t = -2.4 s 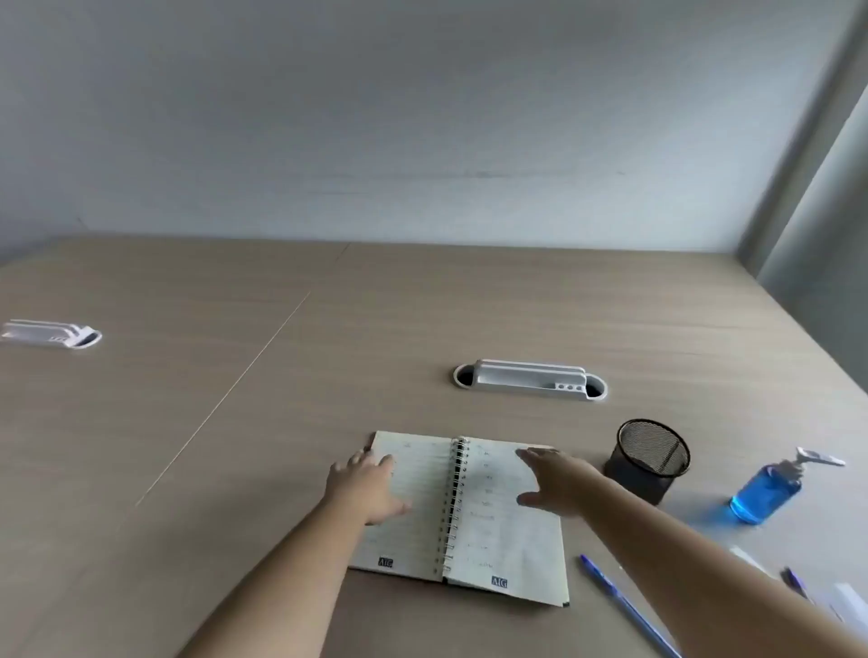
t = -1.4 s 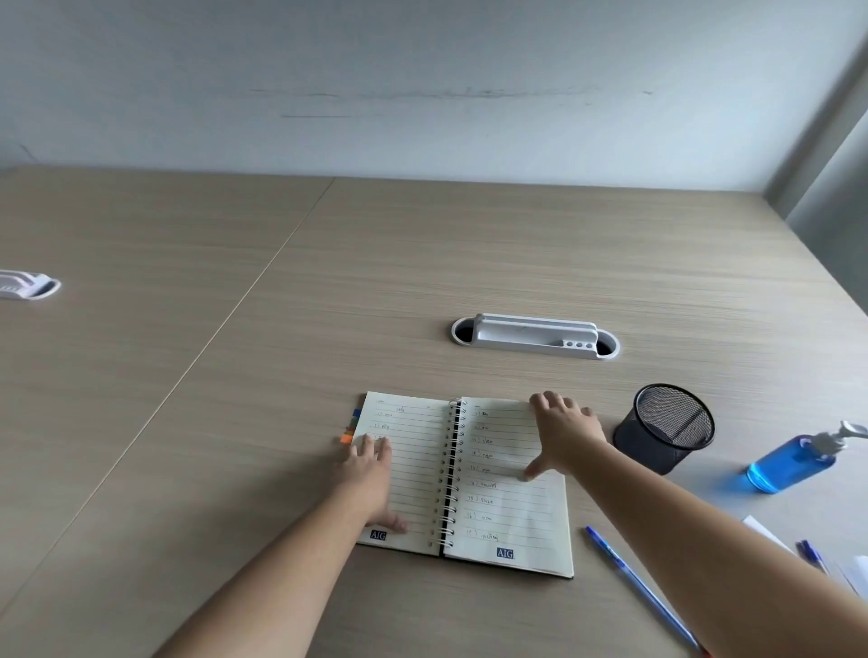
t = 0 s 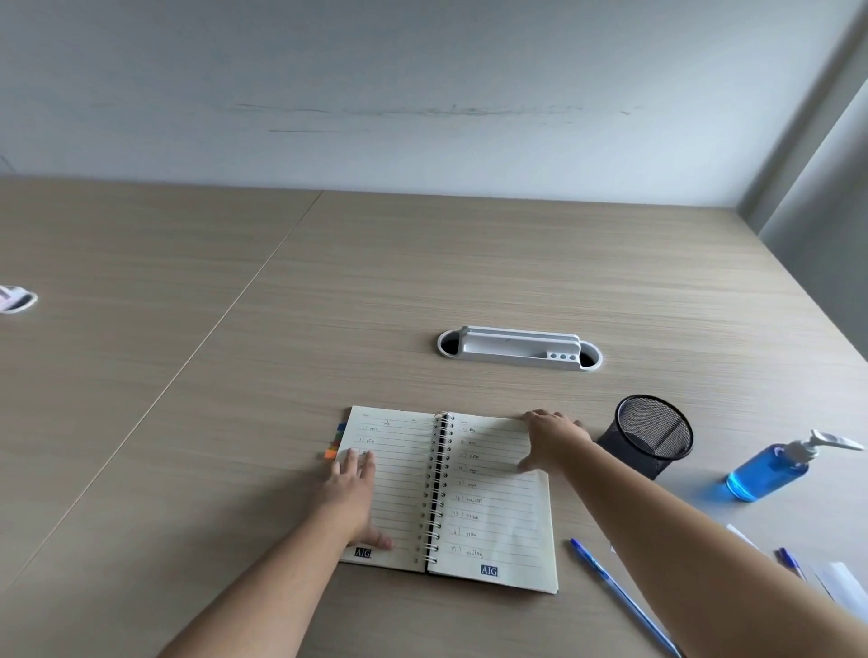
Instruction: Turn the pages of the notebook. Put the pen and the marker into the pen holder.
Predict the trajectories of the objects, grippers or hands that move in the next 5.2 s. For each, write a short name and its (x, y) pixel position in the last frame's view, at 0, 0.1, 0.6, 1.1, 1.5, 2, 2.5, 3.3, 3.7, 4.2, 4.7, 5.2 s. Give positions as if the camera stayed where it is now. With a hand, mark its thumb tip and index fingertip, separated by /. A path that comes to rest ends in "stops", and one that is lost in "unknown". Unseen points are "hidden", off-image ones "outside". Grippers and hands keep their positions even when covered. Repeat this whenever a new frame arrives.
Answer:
spiral notebook: (438, 495) (437, 495) (438, 495) (434, 497) (434, 494) (438, 494) (439, 493) (451, 432) (454, 413) stops
slim blue ballpoint pen: (625, 598) (625, 598) (625, 598) (625, 598) (625, 598) (625, 598) (625, 598) (625, 598) (625, 598) (625, 598) (633, 613) (641, 479)
marker with orange-red cap: hidden hidden hidden (682, 545) (682, 545) (682, 545) (682, 545) (682, 545) (682, 545) (682, 545) (712, 610) (777, 448)
left hand: (394, 543)/(367, 443) (394, 543)/(367, 443) (396, 547)/(365, 443) (379, 397)/(401, 439) (349, 471)/(318, 466) (398, 486)/(388, 400) (413, 532)/(427, 432) (412, 487)/(405, 428) (414, 464)/(405, 412) (554, 525)/(563, 488) (581, 562)/(579, 542) (644, 467)/(641, 461)
right hand: (517, 467)/(526, 416) (519, 466)/(527, 418) (525, 442)/(536, 432) (472, 412)/(433, 454) (493, 531)/(484, 458) (499, 535)/(488, 459) (498, 526)/(490, 451) (500, 498)/(508, 437) (507, 477)/(512, 419) (685, 520)/(676, 520) (681, 567)/(711, 581) (743, 423)/(776, 454)

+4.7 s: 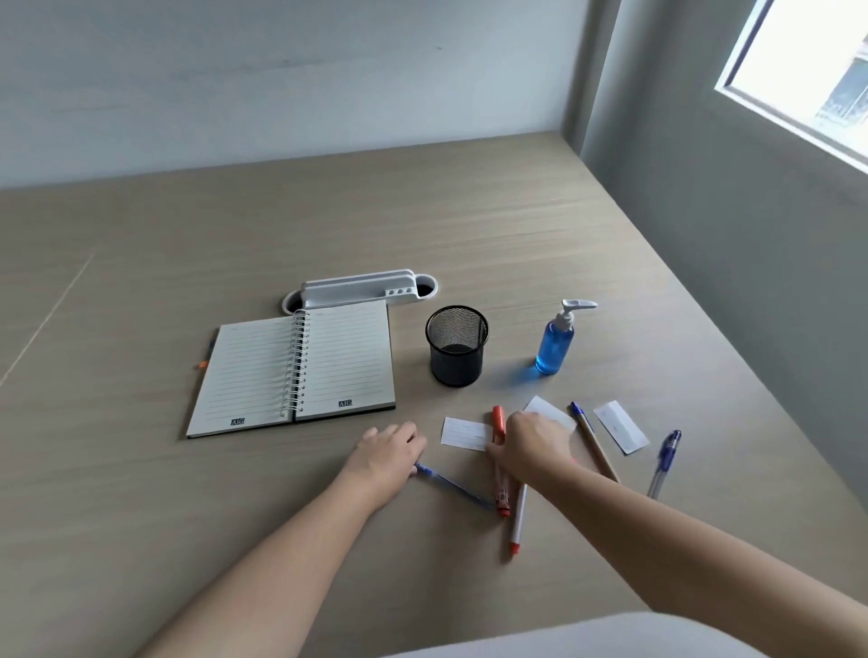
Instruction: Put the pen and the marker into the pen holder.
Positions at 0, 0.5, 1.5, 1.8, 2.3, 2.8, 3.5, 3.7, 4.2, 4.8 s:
slim blue ballpoint pen: (452, 484) (422, 374) (445, 330) (445, 330) (445, 330) (445, 330) hidden hidden hidden hidden
marker with orange-red cap: (500, 461) (500, 315) (456, 318) stops
red and white pen: (519, 513) (519, 513) (519, 513) (530, 508) (492, 461) (417, 285) (434, 322) (438, 331) stops
pink highlighter: (565, 459) (565, 459) (565, 459) (571, 472) (564, 445) (471, 276) (461, 332) stops
brown pen with blue ends: (595, 444) (595, 444) (595, 444) (595, 444) (595, 444) (595, 444) (595, 444) (595, 444) (597, 451) (538, 365)
clear pen with dark blue cap: (663, 465) (663, 465) (663, 465) (663, 465) (663, 465) (663, 465) (663, 465) (663, 465) (683, 486) (630, 386)
left hand: (416, 460)/(415, 444) (422, 361)/(417, 357) (486, 382)/(477, 385) (549, 504)/(520, 493) (498, 457)/(490, 467) (423, 281)/(419, 291) (453, 302)/(443, 310) (537, 361)/(522, 368) (602, 447)/(579, 448) (533, 367)/(532, 380)
right hand: (493, 438)/(513, 442) (496, 305)/(515, 323) (550, 371)/(554, 381) (562, 478)/(581, 466) (559, 449)/(571, 455) (467, 278)/(468, 277) (510, 318)/(503, 315) (626, 367)/(618, 366) (662, 475)/(679, 489) (601, 383)/(613, 405)

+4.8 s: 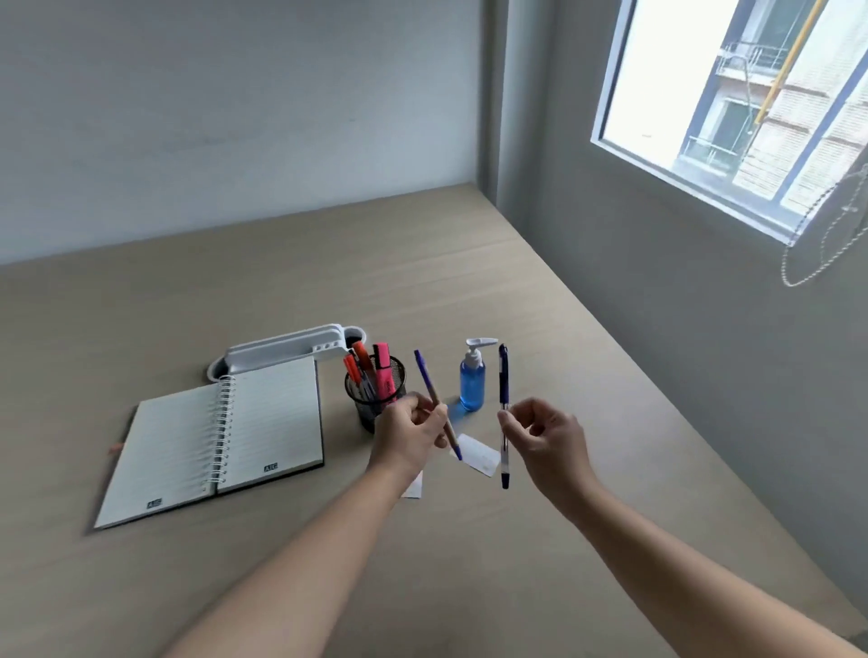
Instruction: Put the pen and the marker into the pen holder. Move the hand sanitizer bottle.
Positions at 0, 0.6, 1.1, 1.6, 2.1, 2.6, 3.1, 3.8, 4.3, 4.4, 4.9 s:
brown pen with blue ends: (438, 404) (352, 364) (326, 332) stops
clear pen with dark blue cap: (505, 415) (390, 347) (356, 317) stops
black mesh pen holder: (376, 392) (376, 392) (376, 392) (377, 396) (378, 397) (377, 394) (348, 351) stops
blue hand sanitizer pump bottle: (472, 380) (472, 380) (472, 380) (472, 380) (472, 380) (472, 380) (472, 380) (472, 380) (458, 369) (441, 349) (402, 336)
left hand: (439, 406)/(439, 419) (354, 370)/(347, 379) (357, 385)/(337, 380) (352, 388)/(346, 389) (351, 387)/(349, 388) (351, 389)/(347, 391) (324, 342)/(318, 342) (420, 369)/(413, 374) (465, 338)/(464, 333) (446, 318)/(445, 311) (404, 312)/(403, 301)
right hand: (499, 414)/(509, 434) (382, 360)/(387, 359) (377, 368)/(377, 328) (368, 369)/(372, 343) (379, 367)/(369, 352) (394, 377)/(394, 374) (363, 332)/(363, 334) (494, 389)/(490, 393) (452, 381)/(459, 362) (438, 361)/(443, 343) (403, 339)/(411, 324)

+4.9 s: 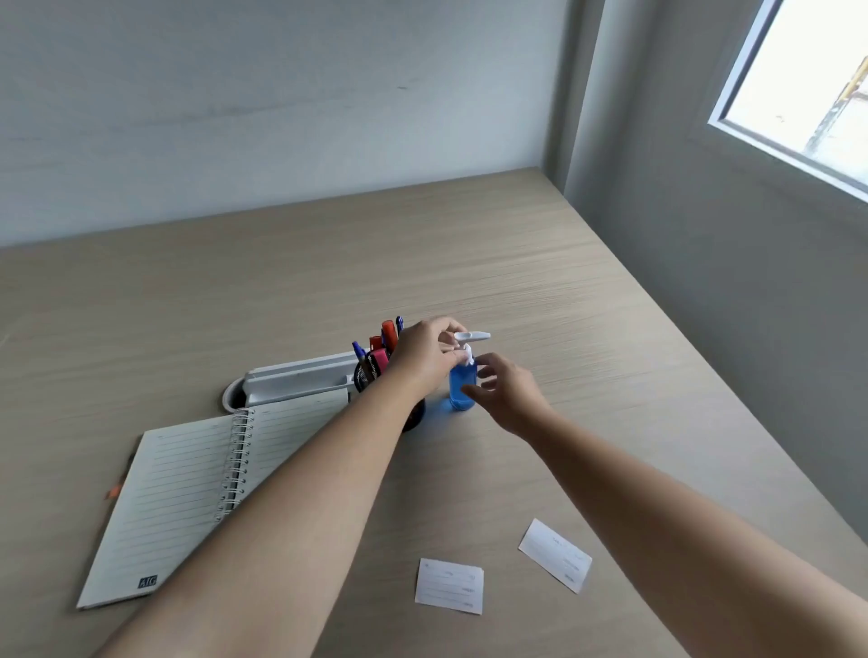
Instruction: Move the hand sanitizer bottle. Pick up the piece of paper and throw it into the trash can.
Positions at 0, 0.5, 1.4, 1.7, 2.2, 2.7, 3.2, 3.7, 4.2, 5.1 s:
small white paper slip: (449, 586) (449, 586) (474, 596) (473, 596) (463, 546) (510, 579) (515, 576) (524, 591) outside outside
small white paper slip: (556, 555) (556, 555) (567, 547) (578, 552) (561, 537) (548, 545) (546, 561) (555, 579) outside outside
small white paper slip: (675, 599) (675, 599) hidden hidden hidden hidden (684, 594) (716, 605) outside outside
left hand: (469, 353)/(468, 337) (474, 559)/(401, 518) (453, 568)/(513, 554) (460, 560)/(500, 574) (482, 560)/(468, 544) (528, 559)/(532, 541) (527, 553)/(524, 551) (519, 572)/(537, 578) outside outside
right hand: (463, 385)/(473, 362) (578, 571)/(517, 497) (573, 584)/(557, 525) (577, 576)/(578, 550) (574, 553)/(556, 547) (551, 568)/(564, 539) (692, 620)/(646, 527) (704, 576)/(710, 577) outside outside

